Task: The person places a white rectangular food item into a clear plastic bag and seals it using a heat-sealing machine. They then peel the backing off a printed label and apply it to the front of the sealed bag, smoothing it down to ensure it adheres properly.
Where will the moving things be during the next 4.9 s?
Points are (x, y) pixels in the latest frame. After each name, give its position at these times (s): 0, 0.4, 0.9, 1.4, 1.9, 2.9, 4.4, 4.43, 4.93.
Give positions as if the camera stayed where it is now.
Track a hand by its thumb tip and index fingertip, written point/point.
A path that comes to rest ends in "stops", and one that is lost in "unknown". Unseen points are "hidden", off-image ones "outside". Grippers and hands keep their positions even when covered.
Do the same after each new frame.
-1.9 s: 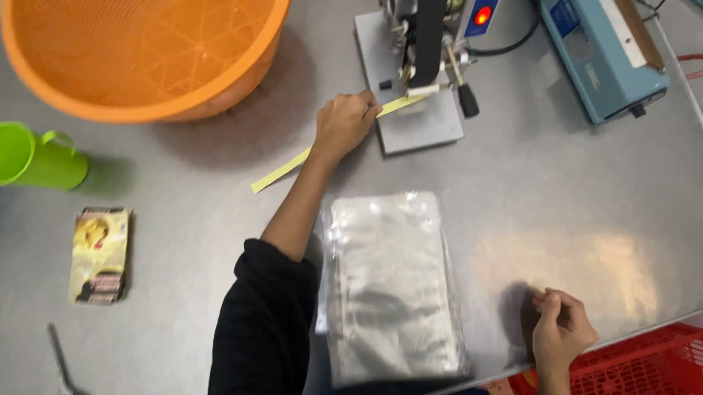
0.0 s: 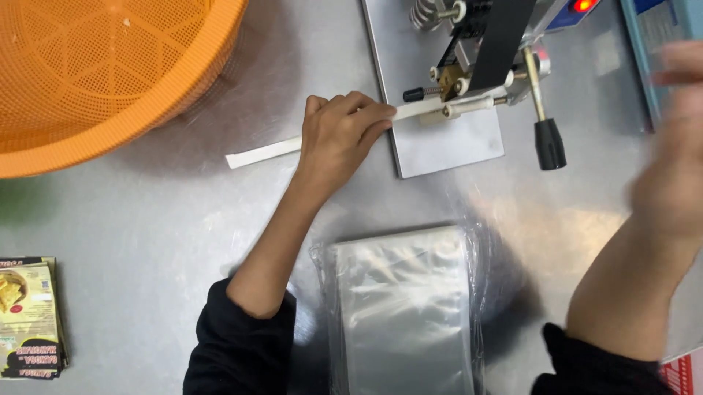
long paper strip, yellow on one side and white on the other: (351, 127) (346, 125) (342, 121) (345, 122) (345, 125) (343, 129) outside outside outside
black-handled stamping machine lever: (548, 143) (548, 143) (512, 159) (493, 163) (487, 164) (483, 167) (541, 150) stops
left hand: (386, 119)/(392, 114) (383, 118)/(377, 106) (375, 106)/(378, 116) (380, 105)/(374, 121) (383, 107)/(366, 125) (389, 109)/(385, 123) outside outside outside
right hand: (625, 98)/(601, 72) (470, 152)/(491, 174) (447, 174)/(478, 195) (432, 176)/(467, 197) (427, 174)/(462, 196) (426, 169)/(466, 194) outside outside outside

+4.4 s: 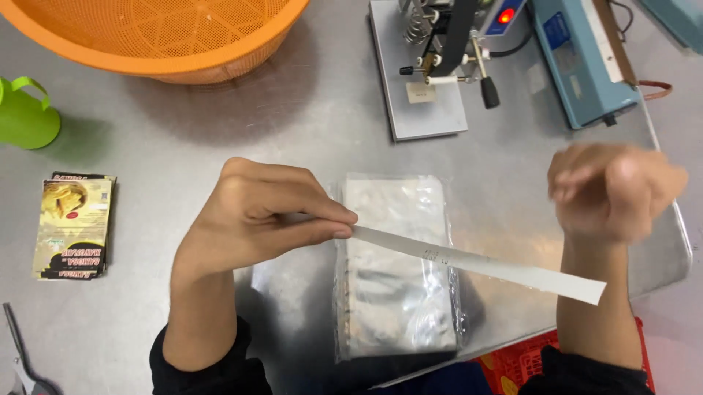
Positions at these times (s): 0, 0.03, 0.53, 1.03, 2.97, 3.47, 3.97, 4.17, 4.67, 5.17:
long paper strip, yellow on one side and white on the other: (456, 258) (459, 264) (483, 313) (522, 215) (542, 211) (542, 211) (542, 211) (542, 211) (527, 183) (620, 348)
left hand: (350, 232)/(355, 219) (351, 243)/(356, 230) (427, 375)/(430, 354) (325, 306)/(321, 287) (346, 300)/(337, 287) (346, 298)/(339, 287) (344, 304)/(341, 291) (327, 305)/(330, 289) (458, 272)/(463, 268) (682, 369)/(675, 319)
right hand: (610, 162)/(568, 180) (615, 188)/(569, 203) (619, 358)/(594, 359) (615, 236)/(640, 240) unknown

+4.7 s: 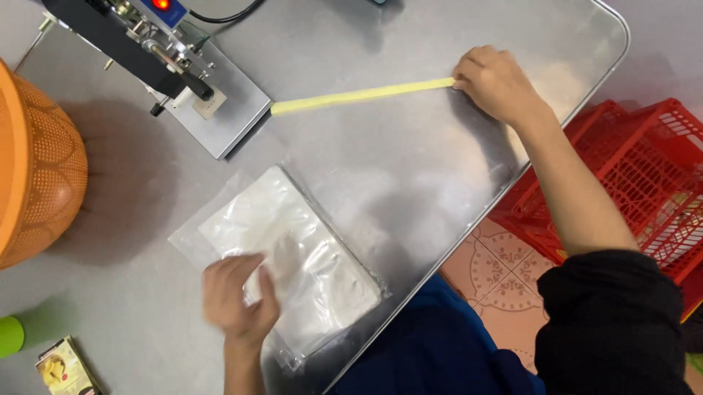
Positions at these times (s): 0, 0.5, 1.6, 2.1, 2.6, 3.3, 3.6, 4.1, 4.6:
long paper strip, yellow on one side and white on the other: (368, 94) (413, 250) outside outside (289, 262) (213, 277) stops
wrapped pack of plastic bags: (294, 258) (294, 258) (294, 258) (294, 258) (294, 258) (287, 260) (269, 270) (302, 225) (336, 203)
single clear plastic bag: (231, 241) (231, 241) (231, 241) (231, 241) (231, 241) (274, 282) (171, 366) (210, 355) (210, 355)
stack of printed labels: (68, 373) (68, 373) (68, 373) (68, 373) (68, 373) (68, 373) (68, 373) (68, 373) (103, 364)
printed samosa label: hidden hidden hidden hidden hidden hidden hidden outside (94, 374)
left hand: (258, 269)/(261, 263) (399, 267)/(385, 211) outside outside (171, 353)/(175, 348) (242, 333)/(236, 324) outside outside (124, 377)/(100, 379)
right hand: (457, 83)/(461, 78) (459, 236)/(459, 252) outside/(345, 394) outside/(349, 392) (455, 163)/(439, 165) (310, 236)/(312, 212) (284, 316)/(260, 292) (322, 302)/(315, 291) (360, 272)/(354, 265)

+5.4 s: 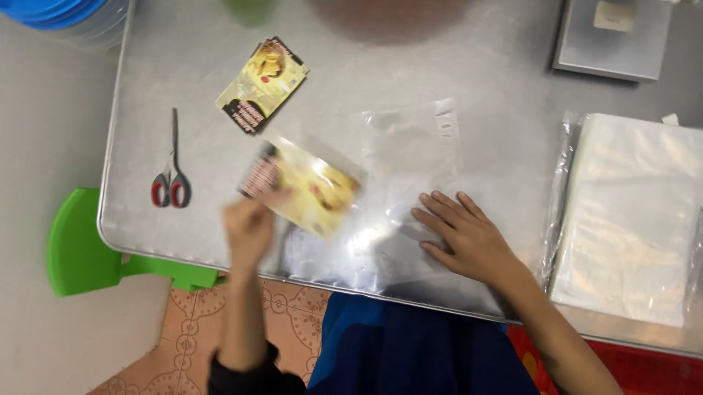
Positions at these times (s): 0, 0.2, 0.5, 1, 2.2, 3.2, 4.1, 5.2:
single clear plastic bag: (415, 192) (427, 182) stops
printed samosa label: (301, 187) (408, 253) (441, 256) (448, 218) (453, 235) (453, 233) (523, 232) (428, 194)
left hand: (276, 202)/(285, 197) (373, 273)/(395, 256) (404, 229)/(405, 211) (449, 252)/(451, 240) (456, 285)/(460, 272) (459, 282)/(458, 276) (468, 282)/(469, 272) (396, 181)/(394, 179)
right hand: (420, 243)/(415, 213) (437, 245)/(437, 219) (448, 237)/(448, 243) (451, 248)/(454, 241) (471, 281)/(470, 273) (460, 289)/(466, 275) (558, 275)/(554, 277) (456, 222)/(460, 215)

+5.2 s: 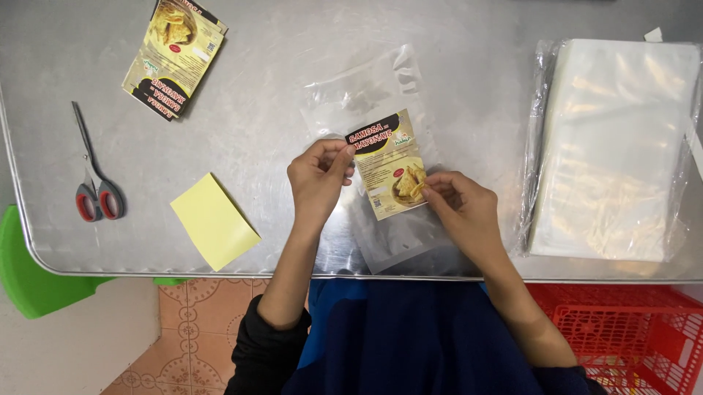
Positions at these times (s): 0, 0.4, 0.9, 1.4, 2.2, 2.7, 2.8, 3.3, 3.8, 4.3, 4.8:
printed samosa label: (387, 165) (387, 163) (387, 163) (388, 163) (384, 167) (390, 166) (387, 161) (385, 154) (387, 151) (393, 151) (385, 152)
left hand: (351, 151)/(349, 149) (351, 149)/(350, 150) (351, 150)/(351, 150) (353, 149)/(351, 148) (382, 157)/(383, 154) (408, 141)/(411, 121) (402, 125)/(403, 104) (396, 202)/(384, 143) (407, 196)/(386, 125) (432, 157)/(426, 103) (374, 179)/(324, 123)
right hand: (422, 188)/(426, 180) (422, 184)/(424, 177) (423, 183)/(425, 178) (423, 183)/(424, 179) (420, 184)/(431, 188) (421, 185)/(432, 190) (422, 184)/(433, 190) (423, 185)/(436, 190) (420, 200)/(424, 177) (424, 204)/(430, 179) (563, 197)/(621, 174)

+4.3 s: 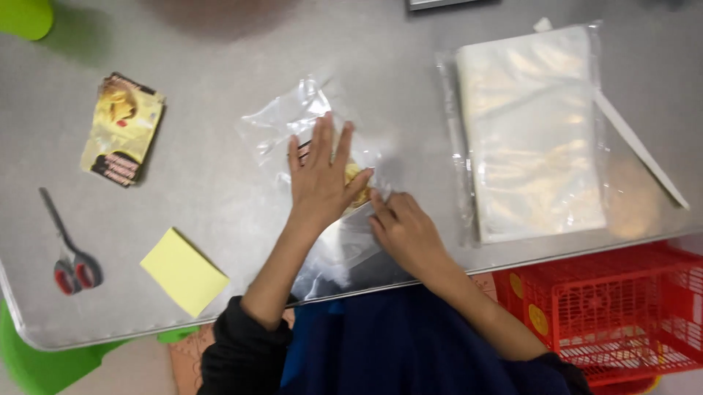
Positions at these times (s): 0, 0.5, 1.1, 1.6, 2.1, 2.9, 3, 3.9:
wrapped pack of plastic bags: (532, 134) (533, 136) (520, 133) (527, 145) (528, 148) (563, 164) (586, 162) (639, 164)
single clear plastic bag: (321, 173) (327, 178) (332, 139) stops
printed samosa label: (335, 176) (330, 177) (336, 140) stops
left hand: (369, 174)/(351, 128) (321, 205)/(265, 164) (497, 264)/(509, 212) (491, 244)/(474, 237) (552, 252)/(572, 225) (581, 304)/(569, 303) (566, 307)/(558, 305) (488, 249)/(486, 268)
right hand: (371, 218)/(371, 195) (495, 186)/(537, 156) (565, 171)/(583, 176) (578, 245)/(578, 246) (571, 254)/(569, 249) (593, 186)/(637, 168) (614, 186)/(664, 172) (674, 207)/outside

